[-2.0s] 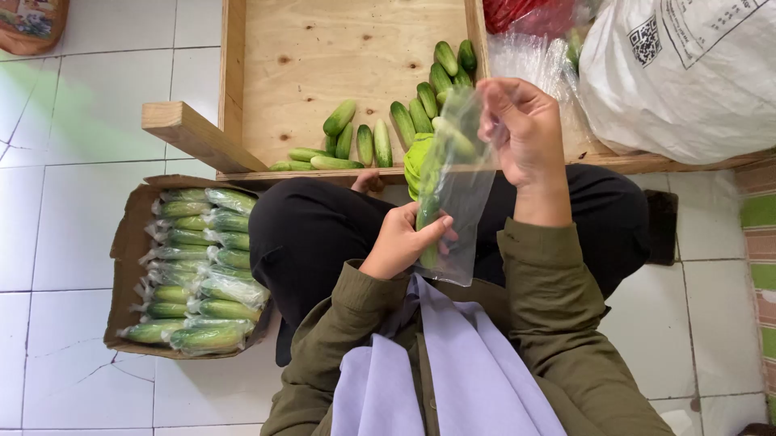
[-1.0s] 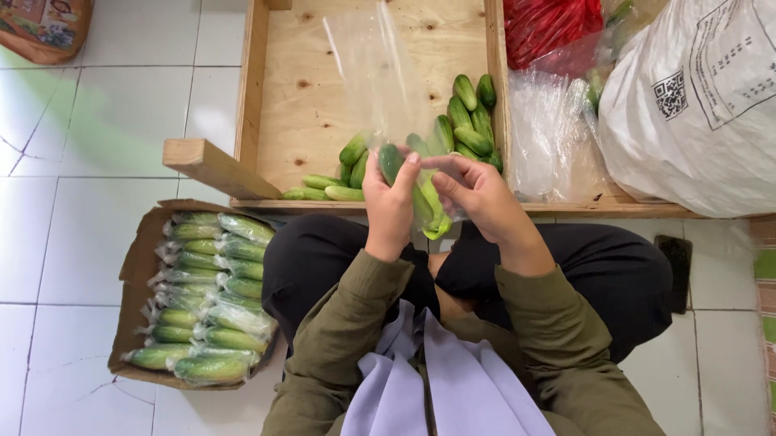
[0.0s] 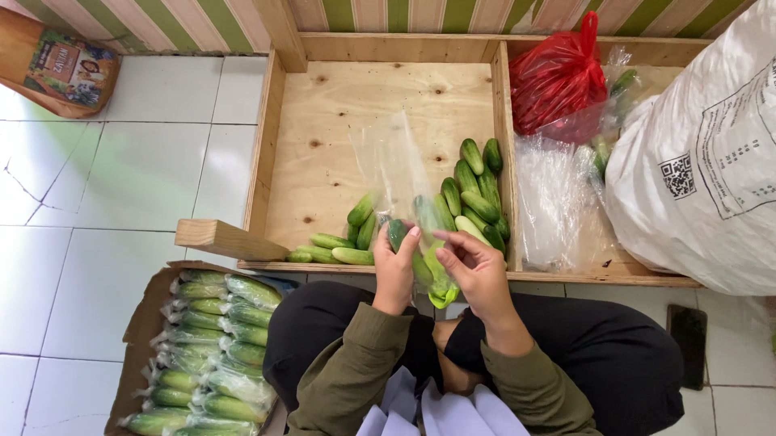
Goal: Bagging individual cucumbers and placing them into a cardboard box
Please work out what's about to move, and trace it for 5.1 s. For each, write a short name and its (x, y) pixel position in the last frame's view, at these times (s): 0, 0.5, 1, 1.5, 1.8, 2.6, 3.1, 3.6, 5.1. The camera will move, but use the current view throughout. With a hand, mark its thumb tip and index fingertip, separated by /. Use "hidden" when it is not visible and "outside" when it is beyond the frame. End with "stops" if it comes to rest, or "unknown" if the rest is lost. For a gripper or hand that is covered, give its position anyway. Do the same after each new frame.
cucumber in clear plastic bag: (410, 251) (406, 247) (413, 251) (407, 248) (402, 262) (438, 297) (426, 283) (420, 276) (430, 252)
left hand: (416, 227)/(411, 223) (407, 224)/(407, 227) (397, 229)/(420, 217) (403, 231)/(404, 220) (394, 235)/(404, 225) (467, 289)/(460, 302) (444, 258)/(437, 281) (441, 270)/(432, 274) (407, 238)/(400, 242)
right hand: (436, 252)/(435, 236) (425, 264)/(425, 245) (408, 273)/(405, 253) (412, 265)/(417, 246) (421, 271)/(421, 256) (459, 249)/(455, 247) (503, 228)/(477, 184) (485, 231)/(473, 243) (406, 266)/(417, 268)

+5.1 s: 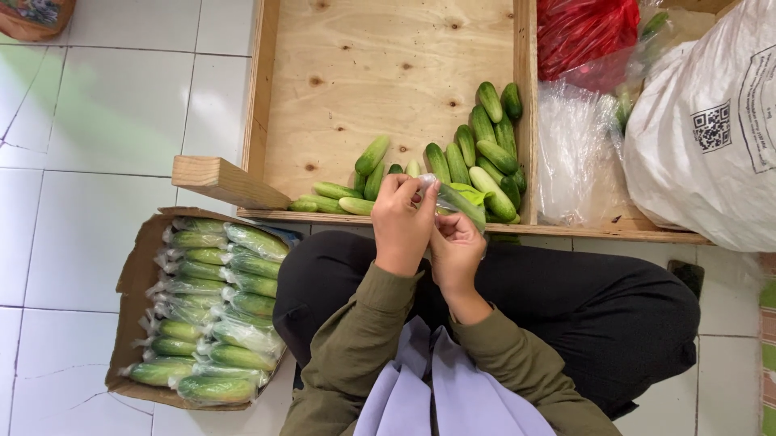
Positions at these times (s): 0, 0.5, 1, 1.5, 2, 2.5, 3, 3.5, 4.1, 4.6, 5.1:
cucumber in clear plastic bag: (453, 201) (443, 197) (450, 187) (461, 202) (464, 203) (472, 220) (465, 229) (456, 234) (462, 244) (478, 249) (461, 264)
left hand: (433, 184)/(425, 188) (437, 187)/(432, 189) (441, 187)/(441, 185) (463, 208)/(458, 204) (463, 205)/(462, 199) (474, 226)/(473, 218) (473, 231)/(475, 220) (459, 207)/(464, 200) (470, 217)/(475, 210) (479, 239)/(487, 224) (479, 228)/(482, 224)
right hand: (423, 216)/(434, 219) (441, 211)/(439, 205) (440, 208)/(451, 197) (467, 201)/(473, 202) (466, 211)/(467, 220) (474, 221)/(483, 197) (474, 224)/(475, 212) (469, 221)/(474, 217) (483, 213)/(484, 201) (494, 212)/(486, 220) (496, 215)/(487, 224)

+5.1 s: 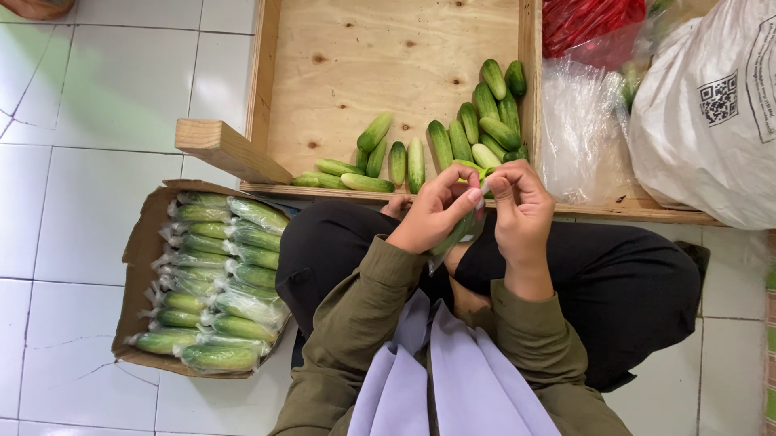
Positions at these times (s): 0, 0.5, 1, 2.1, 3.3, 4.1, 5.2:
cucumber in clear plastic bag: (461, 226) (454, 242) (404, 239) (164, 332) (165, 331) (170, 339) (170, 339)
left hand: (479, 190)/(482, 186) (447, 191)/(443, 189) (353, 207)/(354, 200) (192, 330)/(153, 334) (194, 332)/(163, 325) (362, 197)/(347, 172) (477, 129)/(495, 108)
right hand: (497, 174)/(488, 186) (473, 183)/(448, 178) (433, 237)/(398, 218) (192, 309)/(187, 289) (183, 325)/(163, 304) (445, 197)/(442, 180) (444, 234)/(461, 190)

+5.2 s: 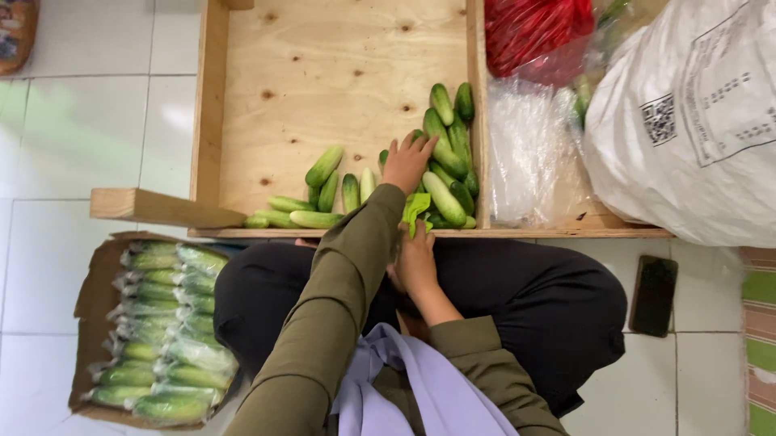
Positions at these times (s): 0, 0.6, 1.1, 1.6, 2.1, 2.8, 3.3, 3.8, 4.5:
lime green cloth: (416, 211) (409, 218) (418, 227) (420, 236) (441, 226) (430, 234) (420, 220) (441, 233) (431, 237)
bare green cucumber: (407, 157) (410, 166) (390, 213) (417, 245) (425, 257) (419, 246) (409, 233) (423, 264) (420, 252)
left hand: (421, 160)/(437, 138) (421, 177)/(412, 165) (383, 201)/(385, 196) (413, 237)/(426, 239) (416, 247)/(430, 235) (407, 240)/(419, 234) (384, 218)/(403, 217) (426, 244)/(429, 247) (419, 229)/(426, 233)
right hand: (392, 270)/(405, 224) (395, 262)/(406, 221) (425, 240)/(441, 215) (419, 250)/(438, 216) (456, 240)/(454, 218) (429, 250)/(440, 215) (405, 251)/(426, 219) (443, 241)/(445, 223) (426, 246)/(438, 222)

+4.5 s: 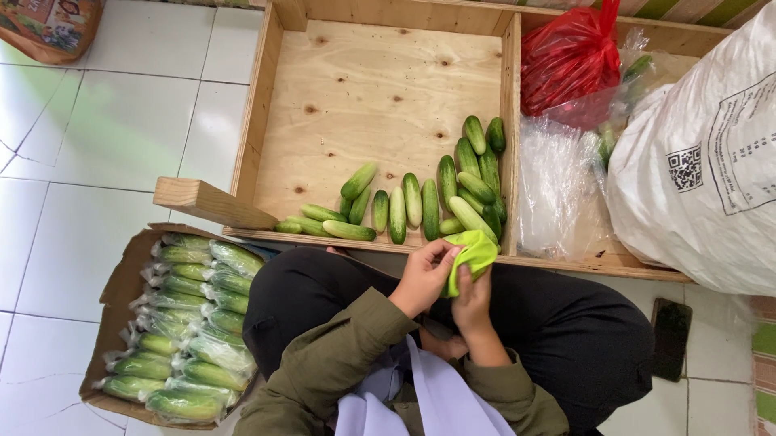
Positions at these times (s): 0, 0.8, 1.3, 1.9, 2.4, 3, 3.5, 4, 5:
lime green cloth: (469, 257) (466, 251) (441, 268) (460, 250) (466, 251) (461, 257) (450, 250) (465, 250) (447, 254)
bare green cucumber: (453, 271) (451, 260) (437, 247) (446, 263) (454, 274) (448, 271) (440, 255) (451, 272) (435, 252)
left hand: (459, 248)/(464, 253) (446, 241)/(457, 241) (429, 224)/(438, 223) (449, 239)/(452, 235) (459, 248)/(459, 253) (450, 244)/(455, 250) (433, 232)/(444, 238) (451, 247)/(460, 247) (436, 230)/(437, 243)
right hand: (463, 266)/(475, 244) (463, 270)/(481, 239) (432, 283)/(443, 245) (461, 261)/(467, 234) (474, 255)/(479, 240) (460, 261)/(467, 243) (442, 268)/(453, 235) (465, 254)/(462, 240) (419, 284)/(456, 240)

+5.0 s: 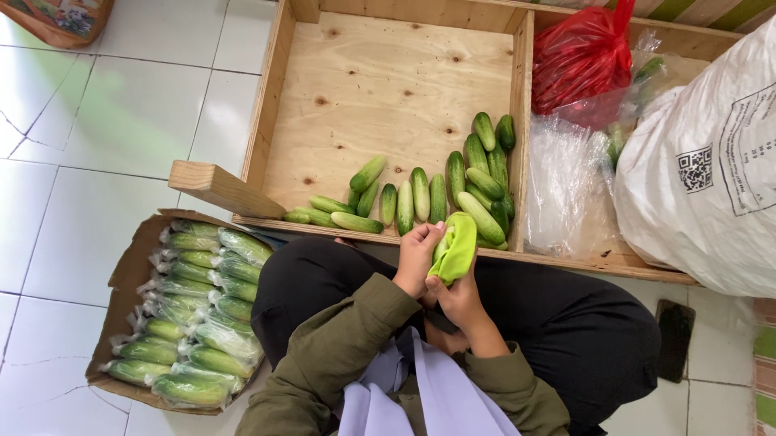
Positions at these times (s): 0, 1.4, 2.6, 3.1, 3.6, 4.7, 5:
lime green cloth: (455, 248) (475, 246) (473, 243) (476, 249) (454, 248) (467, 252) (479, 252)
bare green cucumber: (443, 246) (458, 261) (454, 263) (453, 269) (444, 239) (455, 254) (464, 260)
left hand: (443, 224)/(445, 237) (458, 236)/(462, 254) (460, 232)/(462, 233) (467, 239)/(467, 245) (435, 219)/(444, 221) (459, 231)/(467, 236) (467, 241)/(470, 248)
right hand: (426, 277)/(464, 235) (458, 255)/(464, 241) (456, 255)/(465, 236) (462, 256)/(470, 236) (456, 271)/(454, 232) (454, 261)/(479, 234) (482, 253)/(485, 241)

